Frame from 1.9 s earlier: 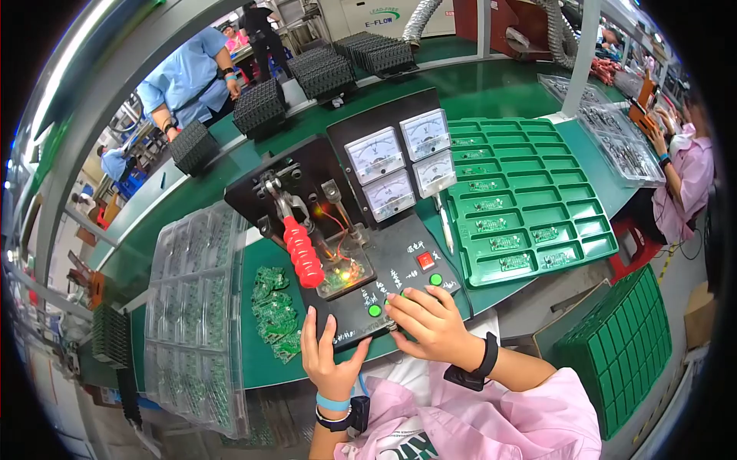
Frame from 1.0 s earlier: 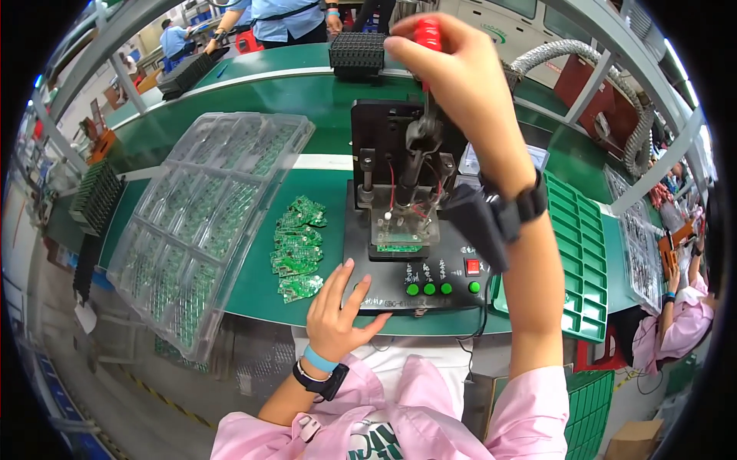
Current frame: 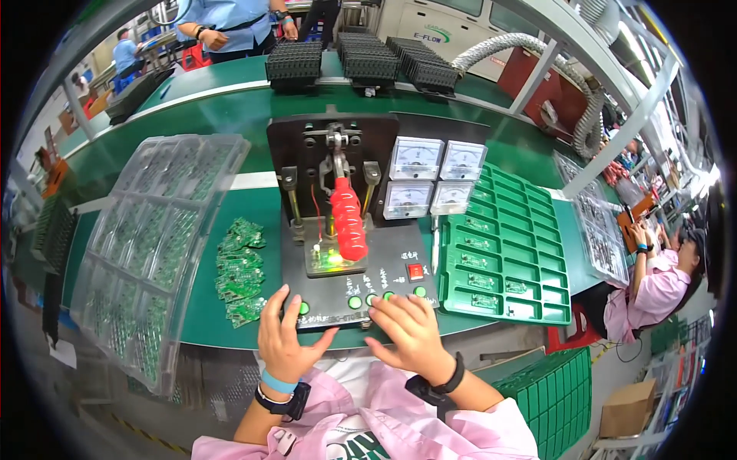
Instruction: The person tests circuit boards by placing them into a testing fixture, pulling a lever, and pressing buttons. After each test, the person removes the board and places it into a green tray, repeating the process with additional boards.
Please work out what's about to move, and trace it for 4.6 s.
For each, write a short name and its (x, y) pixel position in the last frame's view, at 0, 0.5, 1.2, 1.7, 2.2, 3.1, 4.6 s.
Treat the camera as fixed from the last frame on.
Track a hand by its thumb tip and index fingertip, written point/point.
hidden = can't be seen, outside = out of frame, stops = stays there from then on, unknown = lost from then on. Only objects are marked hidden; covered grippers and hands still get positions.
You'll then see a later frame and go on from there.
red-handled clamp lever: (348, 219) (348, 219) (375, 88) (331, 78) (346, 54) (350, 218) (350, 218)
right hand: (375, 339)/(380, 314) (368, 332)/(370, 312) (324, 119)/(362, 43) (317, 68)/(311, 69) (320, 53)/(323, 43) (362, 338)/(361, 310) (334, 282)/(332, 251)

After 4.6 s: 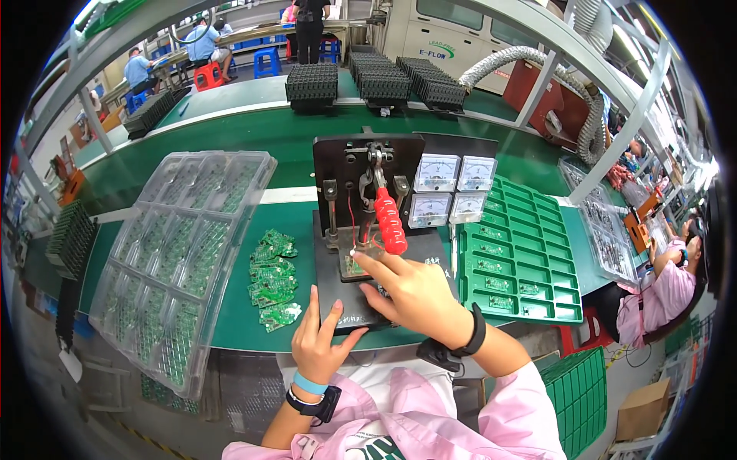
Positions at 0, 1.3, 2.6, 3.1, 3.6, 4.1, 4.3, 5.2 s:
red-handled clamp lever: (389, 221) (357, 101) (353, 99) (388, 222) stops
left hand: (362, 328)/(339, 302) (364, 299)/(344, 263) (357, 310)/(339, 265) (342, 306)/(313, 274) (330, 301)/(314, 273) (329, 301)/(313, 272) unknown
right hand: (365, 285)/(364, 256) (341, 82)/(338, 88) (348, 87)/(339, 90) (392, 299)/(399, 272) (397, 330)/(394, 310) (393, 337)/(392, 311) (392, 340)/(391, 311) (397, 339)/(404, 303)

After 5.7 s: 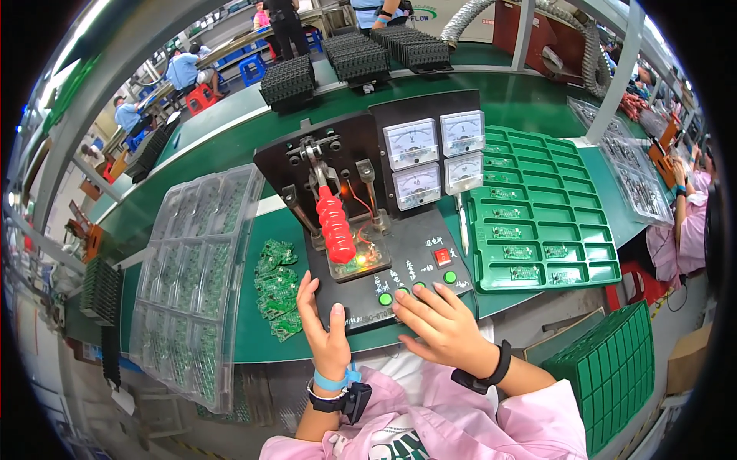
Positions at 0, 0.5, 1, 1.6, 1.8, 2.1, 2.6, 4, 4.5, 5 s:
red-handled clamp lever: (335, 225) (335, 225) (310, 166) (319, 83) (319, 84) (303, 84) (295, 86) (321, 222) (321, 222) (353, 215)
left hand: (336, 305)/(316, 279) (342, 302)/(320, 278) (351, 298)/(327, 276) (353, 294)/(329, 263) (350, 282)/(332, 253) (344, 271)/(333, 256) (338, 262)/(333, 252) (318, 294)/(305, 273) (332, 309)/(299, 272) (339, 310)/(302, 273)
right hand: (407, 337)/(400, 302) (408, 329)/(404, 299) (298, 182)/(281, 165) (277, 73)/(282, 82) (274, 72)/(278, 85) (268, 75)/(271, 90) (268, 78)/(272, 93) (411, 326)/(399, 302) (410, 324)/(399, 303) (360, 287)/(344, 263)

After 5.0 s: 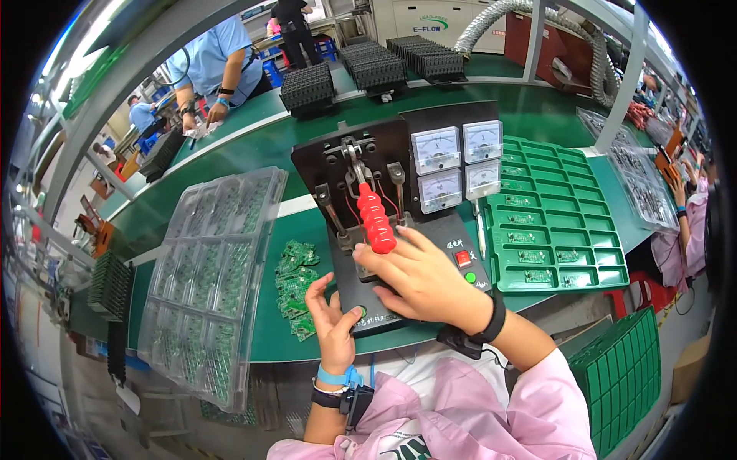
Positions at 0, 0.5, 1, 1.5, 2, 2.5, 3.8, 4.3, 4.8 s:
red-handled clamp lever: (375, 219) (326, 70) (330, 105) stops
small green circuit board: (379, 262) (379, 262) (385, 256) (431, 237) (572, 230) (567, 235) stops
small green circuit board: hidden hidden (314, 318) (397, 255) (388, 259) (376, 263) stops
left hand: (359, 312)/(323, 275) (360, 311)/(329, 277) (307, 331)/(304, 324) (375, 287)/(385, 265) (406, 308)/(395, 263) (419, 268)/(401, 199) (358, 309)/(347, 252) (329, 312)/(314, 285) (312, 329)/(311, 318)
right hand: (382, 288)/(369, 264) (336, 163)/(302, 131) (407, 257)/(401, 244) (441, 244)/(443, 229) (581, 230)/(580, 225) (579, 226)/(580, 216) (423, 323)/(416, 303) (343, 150)/(335, 104) (391, 268)/(388, 245)

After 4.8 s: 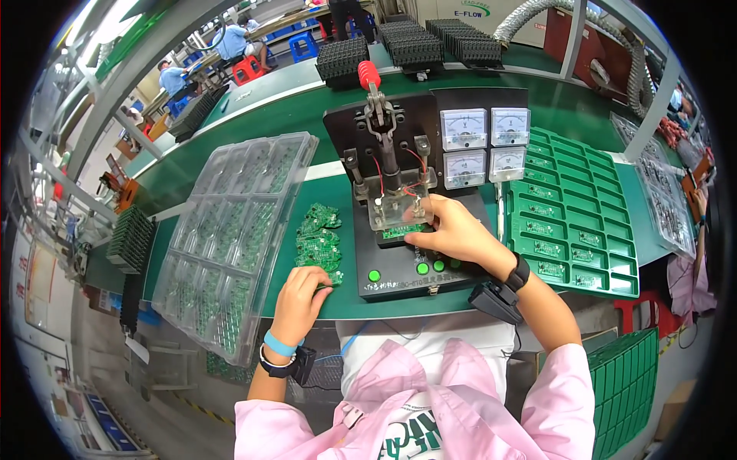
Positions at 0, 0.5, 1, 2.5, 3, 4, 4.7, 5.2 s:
small green circuit board: (402, 231) (468, 221) (547, 134) hidden hidden hidden hidden hidden
small green circuit board: (329, 277) (413, 228) (409, 230) (393, 230) (393, 230) (393, 230) (392, 230) (507, 199)
small green circuit board: hidden hidden hidden hidden hidden (322, 275) (325, 272) (337, 252)
left hand: (327, 289)/(328, 278) (395, 247)/(411, 233) (416, 273)/(417, 242) (389, 291)/(370, 259) (403, 296)/(371, 275) (391, 301)/(374, 281) (331, 285)/(330, 269) (340, 274)/(338, 264)
right hand: (411, 239)/(412, 216) (468, 226)/(476, 214) (556, 137)/(554, 130) (526, 244)/(525, 223) (443, 310)/(441, 281) (441, 129)/(430, 101) (416, 236)/(418, 214) (525, 198)/(524, 187)

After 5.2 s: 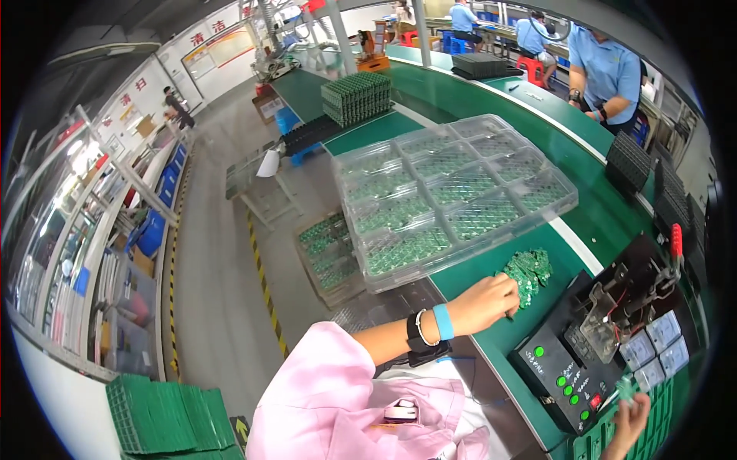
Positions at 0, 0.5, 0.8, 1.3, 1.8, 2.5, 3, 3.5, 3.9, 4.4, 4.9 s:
red-handled clamp lever: (676, 240) (676, 240) (676, 240) (676, 240) (616, 326) (668, 235) stops
small green circuit board: (518, 297) (554, 325) (574, 342) (572, 342) (575, 338) (575, 338) (575, 338) (575, 338) (572, 340) (606, 374) (623, 408)
small green circuit board: hidden hidden hidden hidden hidden hidden hidden (500, 293) (510, 290) (560, 360) (561, 342)
left hand: (503, 313)/(510, 305) (565, 354)/(575, 349) (554, 353)/(569, 347) (540, 384)/(568, 360) (611, 356)/(659, 302) (517, 339)/(547, 308) (520, 346)/(561, 311) (495, 291)/(510, 276) (502, 304)/(513, 292) (547, 356)/(564, 347) (550, 356)/(569, 348)

